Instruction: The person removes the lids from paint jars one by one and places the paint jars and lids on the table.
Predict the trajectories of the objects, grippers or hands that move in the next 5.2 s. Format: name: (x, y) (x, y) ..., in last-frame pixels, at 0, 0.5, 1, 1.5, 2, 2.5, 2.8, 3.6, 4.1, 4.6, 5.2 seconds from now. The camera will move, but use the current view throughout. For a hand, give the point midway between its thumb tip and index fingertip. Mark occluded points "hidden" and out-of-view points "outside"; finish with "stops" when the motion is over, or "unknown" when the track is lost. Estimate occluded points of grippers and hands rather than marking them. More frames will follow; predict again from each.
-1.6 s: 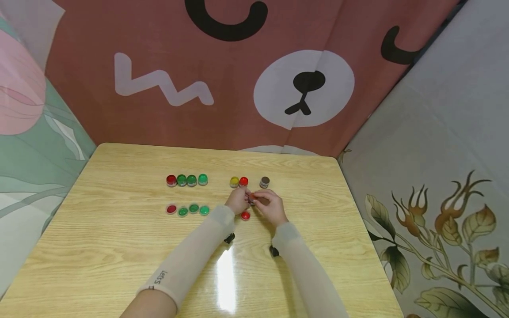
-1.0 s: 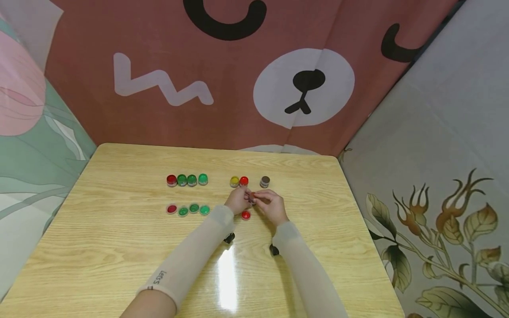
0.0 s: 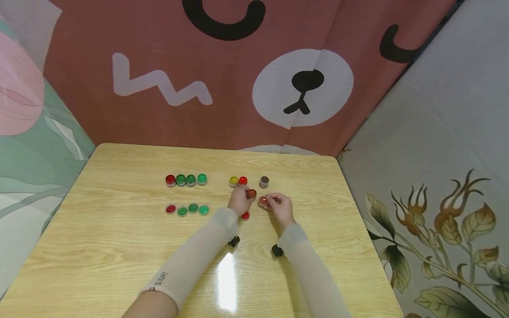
reddish-brown paint jar: (251, 194) (251, 190) (251, 186) (252, 183) stops
reddish-brown jar lid: (263, 201) (259, 215) (254, 216) stops
dark brown paint jar: (264, 184) (264, 184) (264, 184) (264, 184) (264, 184) (264, 184) (264, 184) (265, 184) (266, 190) (267, 196) (267, 198)
dark brown jar lid: (264, 179) (264, 179) (264, 179) (264, 179) (264, 179) (264, 179) (264, 179) (265, 180) (267, 187) (267, 192) (267, 195)
left hand: (253, 195) (250, 193) (252, 194) (253, 190) (253, 188) (258, 191) (262, 190) (264, 189) (264, 193) (265, 197) (266, 193)
right hand: (268, 197) (261, 211) (259, 213) (260, 214) (260, 213) (266, 204) (273, 195) (273, 188) (274, 191) (273, 197) (272, 199)

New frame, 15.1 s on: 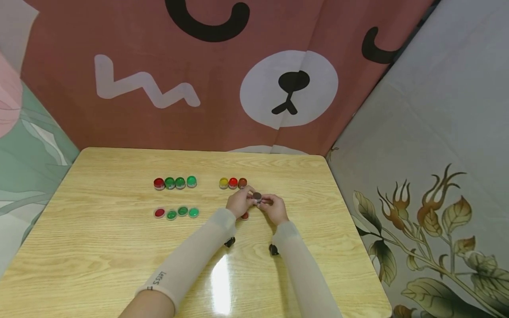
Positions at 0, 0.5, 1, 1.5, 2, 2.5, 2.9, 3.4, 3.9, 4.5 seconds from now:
dark brown paint jar: (257, 200) (256, 200) (258, 199) (258, 199) (259, 199) (259, 197) (257, 196) (257, 190) (254, 186) (252, 184)
dark brown jar lid: (257, 196) (256, 196) (257, 196) (257, 196) (255, 195) (250, 196) (250, 200) (254, 210) (256, 216) (257, 220)
left hand: (259, 198) (257, 196) (260, 196) (261, 196) (261, 194) (256, 195) (254, 201) (258, 212) (260, 217) (259, 223)
right hand: (261, 201) (261, 201) (260, 201) (260, 201) (259, 201) (259, 200) (260, 198) (261, 193) (258, 188) (256, 185)

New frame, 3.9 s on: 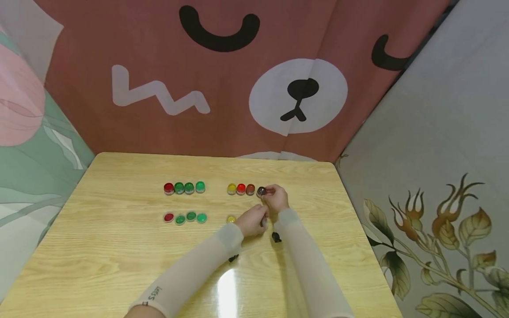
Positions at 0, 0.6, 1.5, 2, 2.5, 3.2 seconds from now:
left hand: (268, 224) (267, 229) (267, 227) (267, 222) (233, 214) (179, 217)
right hand: (266, 193) (264, 190) (266, 192) (267, 195) (272, 201) (279, 216)

